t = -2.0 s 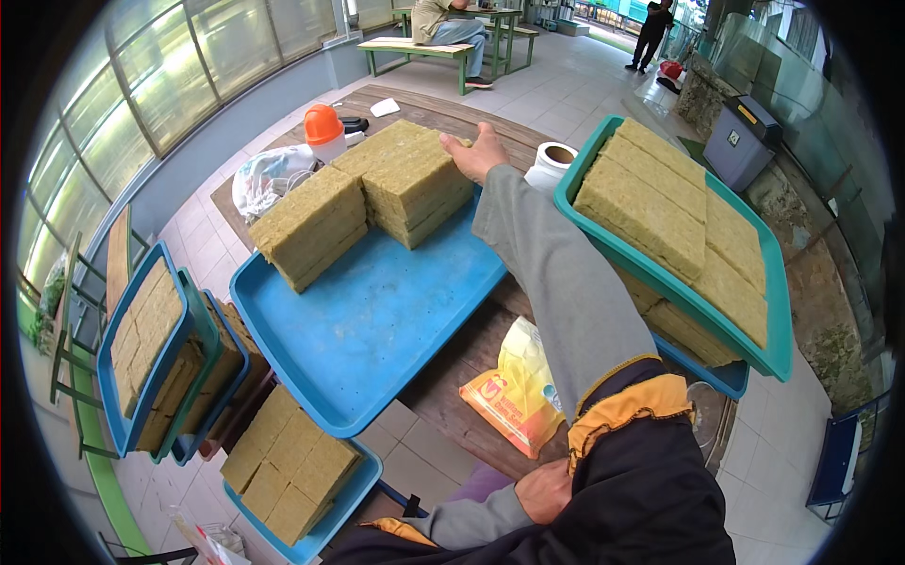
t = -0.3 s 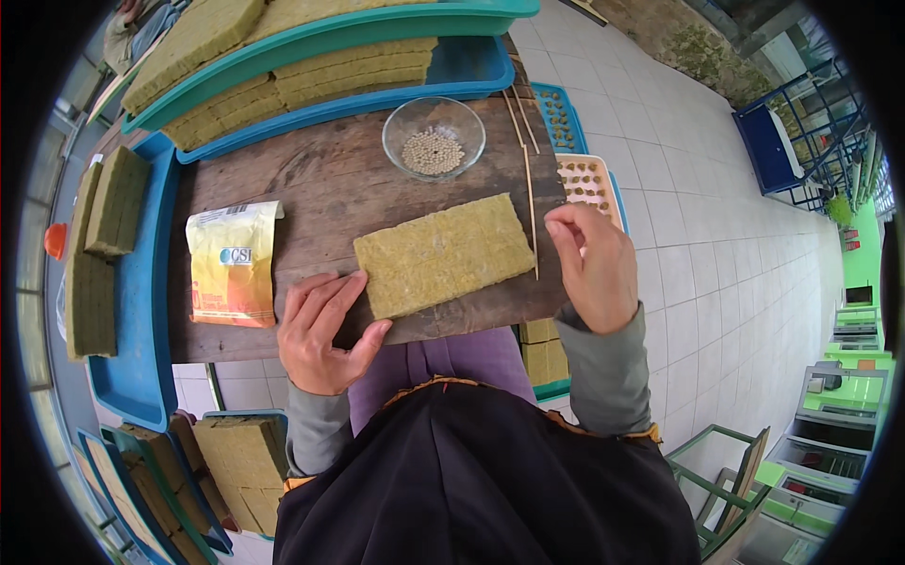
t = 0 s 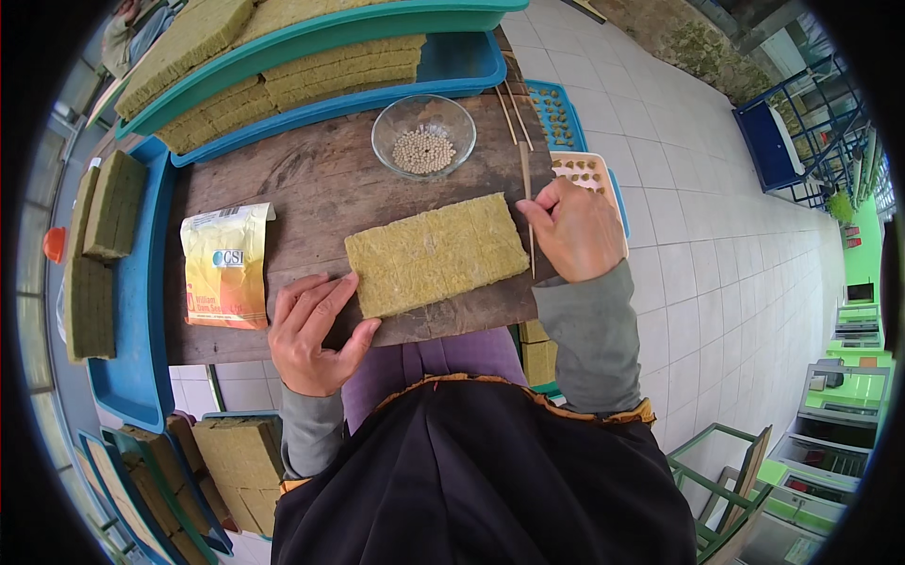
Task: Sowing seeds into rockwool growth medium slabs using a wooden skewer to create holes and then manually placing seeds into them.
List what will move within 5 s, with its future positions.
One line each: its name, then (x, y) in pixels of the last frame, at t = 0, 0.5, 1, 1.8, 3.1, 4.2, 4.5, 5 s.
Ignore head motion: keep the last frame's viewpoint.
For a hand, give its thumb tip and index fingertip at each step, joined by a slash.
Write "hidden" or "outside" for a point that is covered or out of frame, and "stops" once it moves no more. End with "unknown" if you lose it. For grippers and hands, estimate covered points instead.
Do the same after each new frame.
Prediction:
thin wooden skewer: (529, 212) (594, 271) (560, 115) (521, 113) (627, 211) (449, 260) (492, 247) (472, 250)
thin wooden skewer: (519, 116) (519, 116) (519, 116) (499, 108) (501, 125) stops
right hand: (527, 203)/(547, 211) (594, 242)/(581, 236) (542, 131)/(544, 108) (502, 129)/(510, 103) (564, 226)/(548, 222) (384, 299)/(381, 287) (403, 278)/(398, 266) (402, 278)/(395, 264)

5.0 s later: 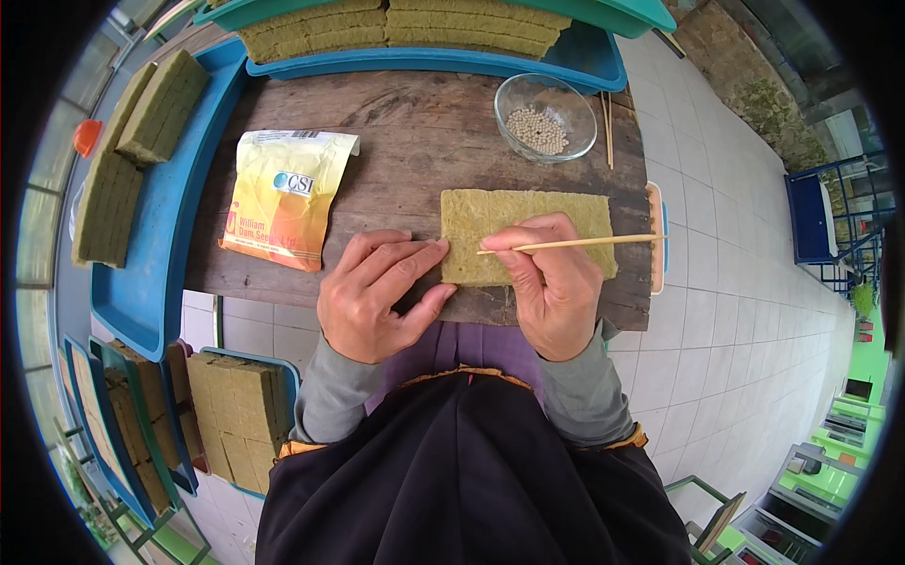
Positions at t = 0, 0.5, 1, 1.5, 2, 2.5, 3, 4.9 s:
thin wooden skewer: (573, 243) (564, 237) (636, 260) (594, 252) (617, 237) (599, 231) (646, 254) (689, 253)
right hand: (491, 253)/(490, 236) (487, 254)/(487, 238) (538, 251)/(536, 245) (516, 263)/(518, 253) (541, 242)/(542, 235) (531, 243)/(535, 235) (569, 253)/(570, 247) (624, 245)/(619, 241)

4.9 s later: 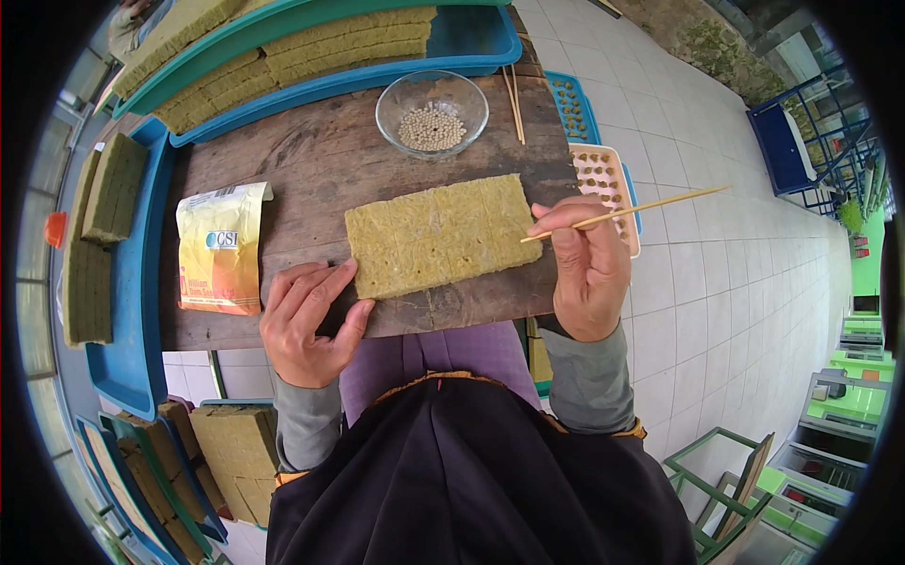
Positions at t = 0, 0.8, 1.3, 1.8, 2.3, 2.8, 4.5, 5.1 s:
thin wooden skewer: (624, 212) (585, 214) (613, 214) (627, 213) (649, 223) (437, 170) (418, 183) (463, 148)
right hand: (546, 222)/(540, 219) (516, 240)/(516, 237) (540, 220)/(539, 215) (558, 218)/(552, 213) (568, 206)/(556, 194) (380, 222)/(371, 209) (374, 231)/(372, 221) (402, 196)/(395, 189)

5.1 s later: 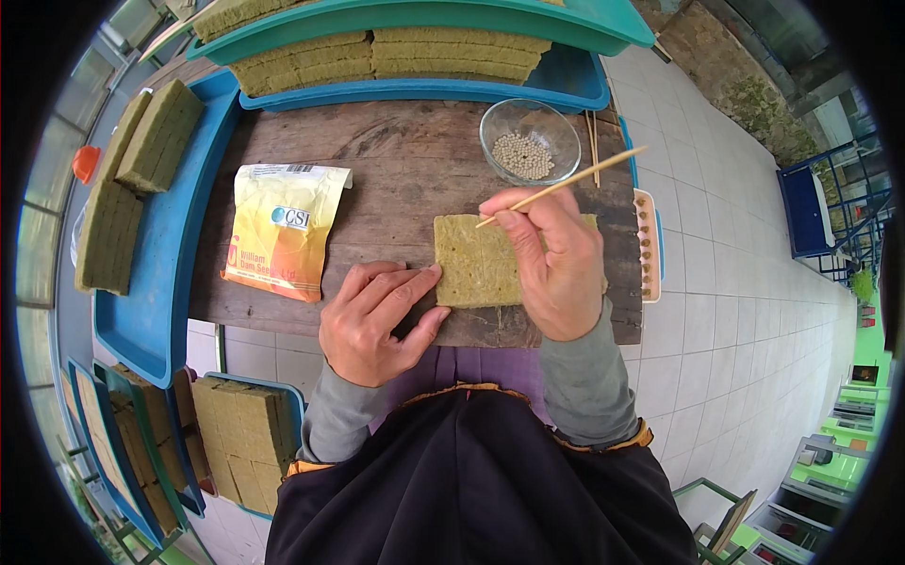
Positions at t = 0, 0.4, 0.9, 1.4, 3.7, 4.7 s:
thin wooden skewer: (561, 184) (529, 190) (557, 187) (573, 207) (597, 215) (604, 197)
right hand: (496, 215)/(491, 207) (478, 223)/(474, 212) (495, 216)/(490, 210) (514, 234)/(509, 227) (546, 237)/(543, 226) (558, 219)/(556, 212)

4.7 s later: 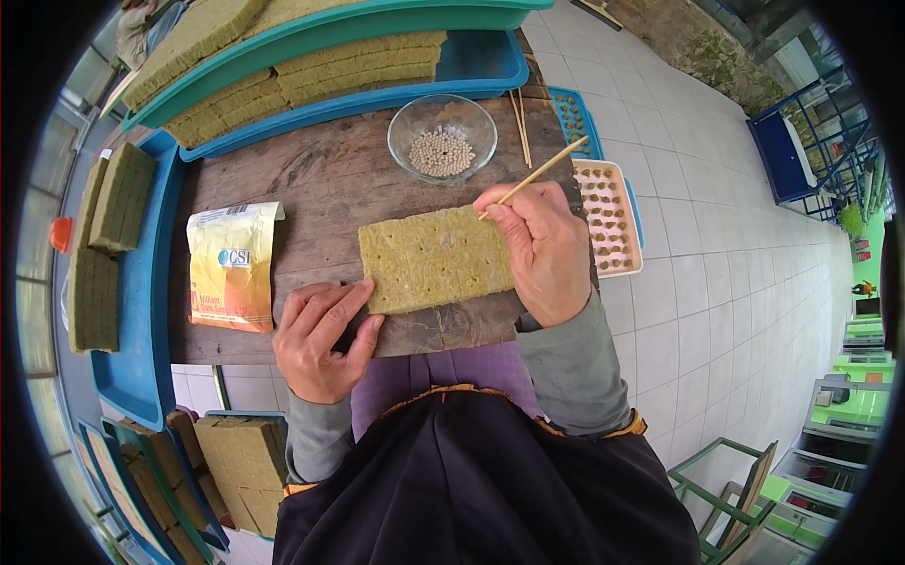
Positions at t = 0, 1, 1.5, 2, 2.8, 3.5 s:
thin wooden skewer: (533, 177) (567, 192) (601, 186) (580, 178) (598, 187) (614, 219)
right hand: (488, 210)/(483, 203) (521, 215)/(517, 213) (544, 202)/(536, 194) (537, 195)/(528, 195) (551, 203)/(530, 196) (571, 231)/(550, 222)

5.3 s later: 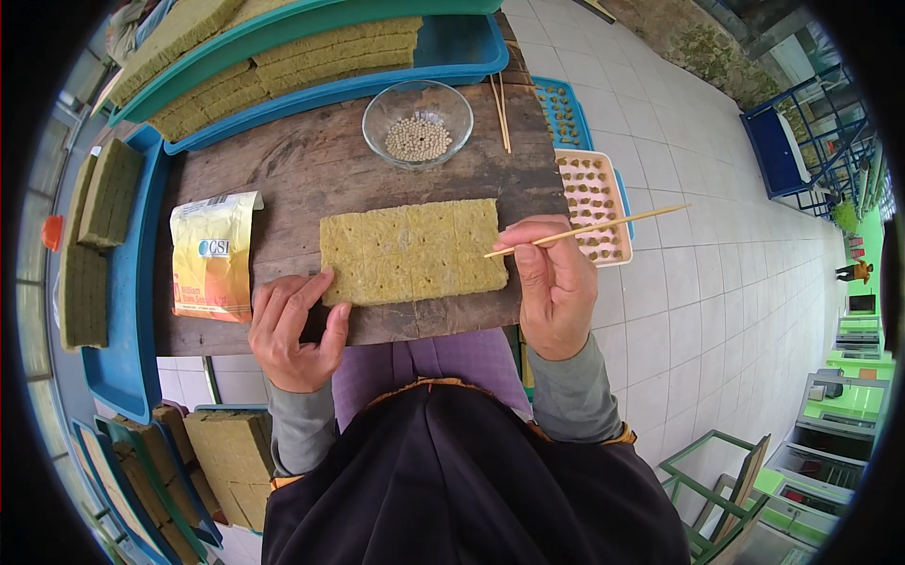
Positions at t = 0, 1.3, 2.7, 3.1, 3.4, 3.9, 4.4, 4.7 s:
thin wooden skewer: (587, 229) (557, 235) (569, 241) (560, 242) (552, 245) (547, 245) (515, 187) (508, 219)
right hand: (512, 243)/(504, 235) (492, 248)/(485, 246) (500, 262)/(496, 262) (497, 265)/(494, 264) (492, 266)/(491, 265) (496, 265)/(493, 264) (535, 245)/(535, 203) (530, 248)/(531, 209)

